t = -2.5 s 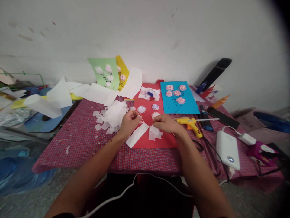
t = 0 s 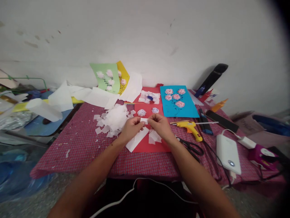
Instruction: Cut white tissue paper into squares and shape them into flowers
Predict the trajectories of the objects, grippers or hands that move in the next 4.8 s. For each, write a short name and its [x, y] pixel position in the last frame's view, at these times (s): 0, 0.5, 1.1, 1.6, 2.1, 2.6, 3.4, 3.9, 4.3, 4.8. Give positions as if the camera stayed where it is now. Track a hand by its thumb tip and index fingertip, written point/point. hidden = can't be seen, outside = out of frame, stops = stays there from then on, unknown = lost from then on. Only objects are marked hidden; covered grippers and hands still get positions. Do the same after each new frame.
right hand: [148, 120]/[151, 122] [147, 121]/[149, 123] [147, 123]/[146, 125] [147, 123]/[147, 125] [147, 123]/[147, 125] [146, 123]/[147, 125] [146, 123]/[147, 126] [146, 122]/[147, 126] [146, 122]/[146, 125] [146, 122]/[147, 127]

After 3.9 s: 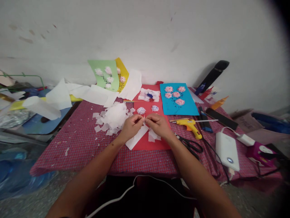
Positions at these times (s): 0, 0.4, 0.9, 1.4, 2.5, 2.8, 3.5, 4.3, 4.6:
thin white tissue square layer: hidden hidden hidden [146, 119] [151, 137] [152, 136] [152, 136] hidden hidden
left hand: [144, 119]/[144, 122] [144, 119]/[143, 122] [144, 120]/[144, 122] [142, 118]/[141, 120] [138, 115]/[136, 117] [139, 116]/[137, 118] [145, 119]/[143, 121] [137, 114]/[136, 112] [138, 115]/[136, 113]
right hand: [146, 120]/[146, 124] [146, 119]/[146, 123] [146, 120]/[147, 125] [148, 118]/[149, 122] [154, 134]/[155, 137] [151, 124]/[153, 126] [146, 119]/[148, 122] [148, 124]/[143, 122] [146, 129]/[142, 128]

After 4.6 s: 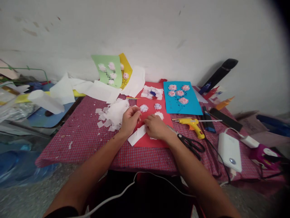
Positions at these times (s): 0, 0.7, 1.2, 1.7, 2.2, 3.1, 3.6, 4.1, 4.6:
long folded white tissue strip: [138, 135] [146, 121] [147, 120] [145, 123] [146, 123] [145, 126] [145, 122] [139, 120] [136, 119]
left hand: [141, 112]/[139, 110] [149, 119]/[149, 120] [149, 117]/[150, 115] [146, 114]/[146, 113] [146, 115]/[143, 112] [147, 118]/[146, 116] [146, 115]/[144, 115] [142, 111]/[139, 112] [138, 109]/[134, 111]
right hand: [148, 127]/[144, 126] [152, 115]/[153, 112] [150, 113]/[154, 118] [149, 116]/[153, 117] [150, 116]/[153, 118] [148, 118]/[147, 111] [149, 118]/[150, 116] [152, 122]/[148, 118] [146, 126]/[144, 124]

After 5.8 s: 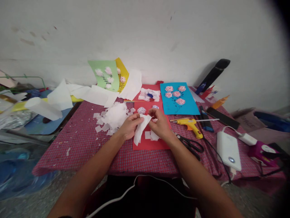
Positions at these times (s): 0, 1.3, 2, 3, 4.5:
long folded white tissue strip: [141, 128] [141, 128] [144, 124] [142, 122] [139, 121]
left hand: [145, 119]/[143, 118] [145, 119]/[144, 114] [148, 122]/[148, 122] [145, 120]/[146, 118] [140, 118]/[141, 111]
right hand: [149, 120]/[149, 113] [148, 117]/[150, 115] [150, 114]/[152, 117] [147, 117]/[148, 118] [142, 126]/[138, 125]

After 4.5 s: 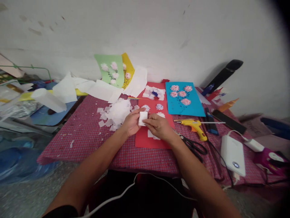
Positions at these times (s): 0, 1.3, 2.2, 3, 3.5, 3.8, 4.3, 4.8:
long folded white tissue strip: [143, 119] [147, 121] [151, 119] [150, 116] [148, 119] stops
left hand: [144, 115]/[146, 109] [150, 120]/[148, 106] [152, 120]/[151, 122] [148, 115]/[149, 117] [148, 113]/[150, 117] [149, 116]/[152, 115] [150, 118]/[152, 114] [152, 119]/[152, 115]
right hand: [146, 124]/[142, 122] [150, 118]/[149, 115] [154, 113]/[154, 118] [152, 116]/[151, 118] [150, 115]/[153, 122] stops

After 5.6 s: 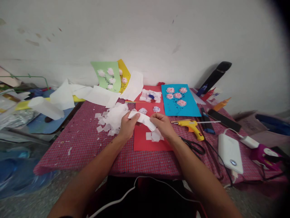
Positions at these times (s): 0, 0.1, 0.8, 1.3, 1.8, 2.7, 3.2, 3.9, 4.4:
long folded white tissue strip: [143, 119] [143, 119] [145, 123] [148, 124] [151, 123] [146, 123] [144, 121] [147, 126] [147, 123]
left hand: [140, 114]/[138, 115] [139, 113]/[138, 114] [144, 119]/[141, 119] [144, 123]/[144, 115] [146, 119]/[146, 117] [144, 117]/[141, 116] [142, 117]/[143, 114] [146, 119]/[146, 117] [143, 115]/[150, 119]
right hand: [150, 119]/[153, 122] [150, 119]/[152, 122] [148, 120]/[149, 119] [151, 118]/[151, 119] [152, 115]/[150, 114] [150, 117]/[145, 116] [148, 119]/[145, 119] [149, 119]/[146, 115] [152, 118]/[149, 115]

